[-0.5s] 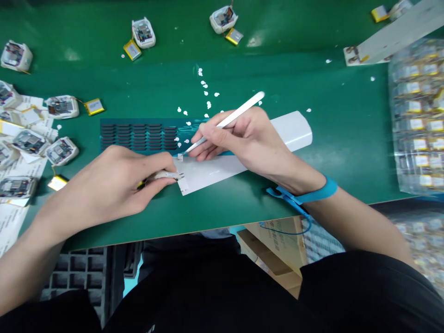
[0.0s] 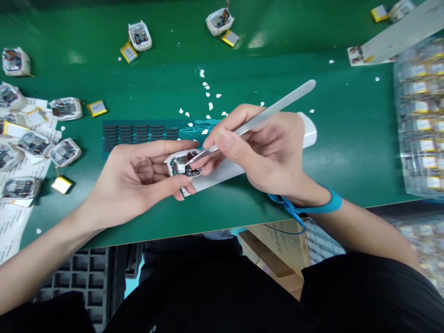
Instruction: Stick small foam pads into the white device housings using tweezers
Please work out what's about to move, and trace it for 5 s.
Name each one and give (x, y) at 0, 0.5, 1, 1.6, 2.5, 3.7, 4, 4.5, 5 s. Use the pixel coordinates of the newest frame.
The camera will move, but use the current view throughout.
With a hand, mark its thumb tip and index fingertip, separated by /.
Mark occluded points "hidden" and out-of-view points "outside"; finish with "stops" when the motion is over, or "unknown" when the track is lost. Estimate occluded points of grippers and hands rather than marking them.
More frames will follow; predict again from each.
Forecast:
metal tweezers: (251, 122) (248, 123) (320, 106) (213, 128) (248, 119) (219, 189) (220, 187) (231, 179) (219, 185)
white device housing with battery: (184, 165) (186, 165) (161, 136) (144, 126) (104, 86) (146, 135) (149, 134) (140, 124) hidden
left hand: (201, 184)/(209, 146) (203, 184)/(210, 152) (173, 138)/(180, 123) (149, 122)/(145, 131) (134, 108)/(140, 120) (162, 134)/(154, 141) (167, 136)/(160, 126) (174, 137)/(161, 114) (40, 33)/outside
right hand: (215, 131)/(214, 150) (208, 133)/(212, 152) (238, 117)/(219, 135) (199, 132)/(184, 127) (228, 119)/(204, 95) (201, 170)/(180, 168) (200, 172)/(180, 165) (206, 164)/(182, 160) (200, 165)/(185, 163)

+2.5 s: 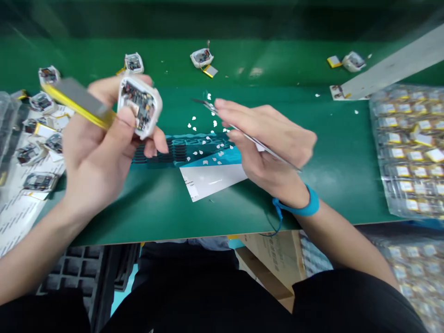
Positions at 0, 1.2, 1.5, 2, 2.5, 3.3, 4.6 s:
metal tweezers: (248, 138) (221, 195) (222, 193) (232, 186) (221, 192) (219, 194) (234, 177)
white device housing with battery: (139, 105) (165, 144) (168, 143) (164, 136) outside stops
white device housing with battery: (134, 64) (134, 64) (134, 64) (134, 64) (134, 64) (134, 64) (122, 71)
white device housing with battery: (49, 77) (49, 77) (49, 77) (49, 77) (49, 77) outside outside
left hand: (158, 122)/(161, 132) (175, 144)/(168, 149) (179, 146)/(174, 137) (185, 147)/(175, 127) (79, 54)/(49, 40) (55, 61)/(10, 41) (142, 84)/(126, 77)
right hand: (232, 136)/(214, 117) (206, 178)/(187, 174) (205, 179)/(189, 171) (211, 172)/(191, 167) (206, 173)/(193, 170) (201, 175)/(190, 170) (229, 152)/(205, 145)

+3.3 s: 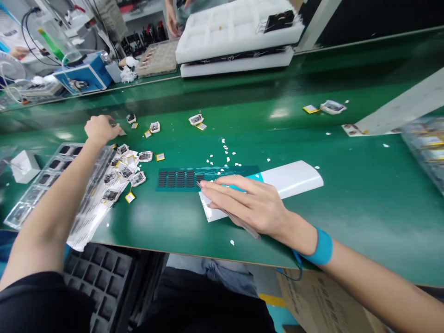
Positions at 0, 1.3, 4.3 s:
metal tweezers: (230, 214) (241, 199) hidden
white device housing with battery: (155, 128) (173, 135) (209, 188)
left hand: (138, 127)/(121, 120) (181, 135)/(172, 132) (212, 194)/(212, 185)
right hand: (216, 196)/(208, 192) (237, 180)/(218, 174) (239, 190)/(228, 182)

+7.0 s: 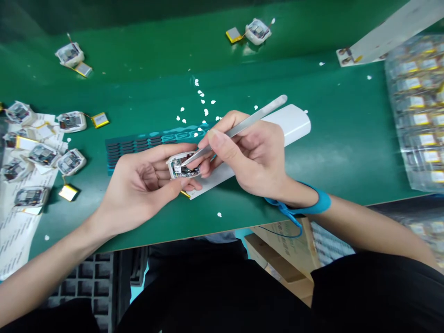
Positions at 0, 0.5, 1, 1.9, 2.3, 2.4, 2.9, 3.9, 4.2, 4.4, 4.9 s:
metal tweezers: (234, 130) (234, 129) (232, 135) (231, 126) (229, 127) (229, 127) (265, 109) (247, 131) (242, 137) (232, 161) (219, 190)
white device housing with battery: (184, 166) (183, 168) (184, 171) (186, 169) (187, 170) (187, 170) (157, 138) (165, 161) (140, 133) (120, 109) (150, 138)
left hand: (202, 181)/(204, 150) (199, 182)/(204, 152) (196, 171)/(205, 155) (199, 183)/(212, 151) (199, 184)/(212, 150) (199, 184)/(212, 151) (166, 139)/(174, 127) (172, 163)/(185, 163) unknown
right hand: (208, 133)/(212, 151) (207, 136)/(212, 152) (202, 145)/(204, 156) (212, 129)/(211, 151) (208, 131)/(209, 151) (208, 132)/(209, 152) (222, 122)/(212, 139) unknown

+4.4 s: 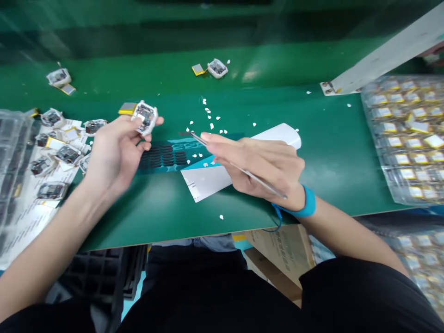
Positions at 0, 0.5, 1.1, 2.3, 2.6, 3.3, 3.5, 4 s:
metal tweezers: (237, 166) (225, 191) (226, 193) (226, 185) (225, 191) (218, 178) (215, 182) (212, 178)
white device housing with battery: (144, 118) (168, 143) (174, 147) hidden hidden hidden hidden hidden
white device housing with battery: (59, 78) (59, 78) (59, 78) hidden (35, 85) (188, 167) (185, 171) (181, 168)
left hand: (154, 118)/(151, 118) (177, 145)/(165, 153) (185, 147)/(177, 149) (72, 49)/(65, 43) (54, 48)/(48, 42) (210, 157)/(202, 163) (197, 163)/(202, 162) (190, 157)/(194, 161)
right hand: (224, 158)/(204, 155) (212, 181)/(192, 184) (210, 189)/(193, 189) (216, 170)/(202, 169) (211, 180)/(206, 176) (204, 170)/(205, 164) (202, 170)/(199, 168) (205, 170)/(197, 169)

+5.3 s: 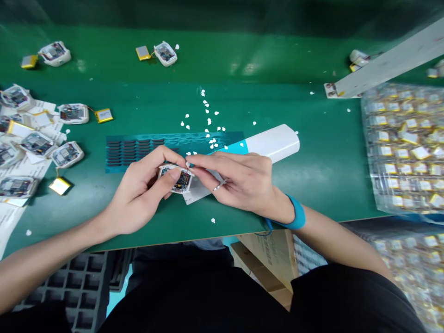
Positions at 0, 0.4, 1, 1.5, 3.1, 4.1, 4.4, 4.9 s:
metal tweezers: (218, 186) (214, 192) (206, 196) (194, 212) (210, 150) (233, 133) (255, 133) (238, 142)
left hand: (191, 167)/(189, 172) (191, 172)/(190, 178) (182, 170)/(181, 165) (186, 171)/(178, 175) unknown
right hand: (197, 168)/(191, 162) (201, 169)/(194, 166) (210, 165)/(195, 161) (202, 187)/(188, 168) (192, 155)/(199, 174) (220, 121)/(212, 148) (238, 127)/(223, 147) (220, 142)/(210, 162)

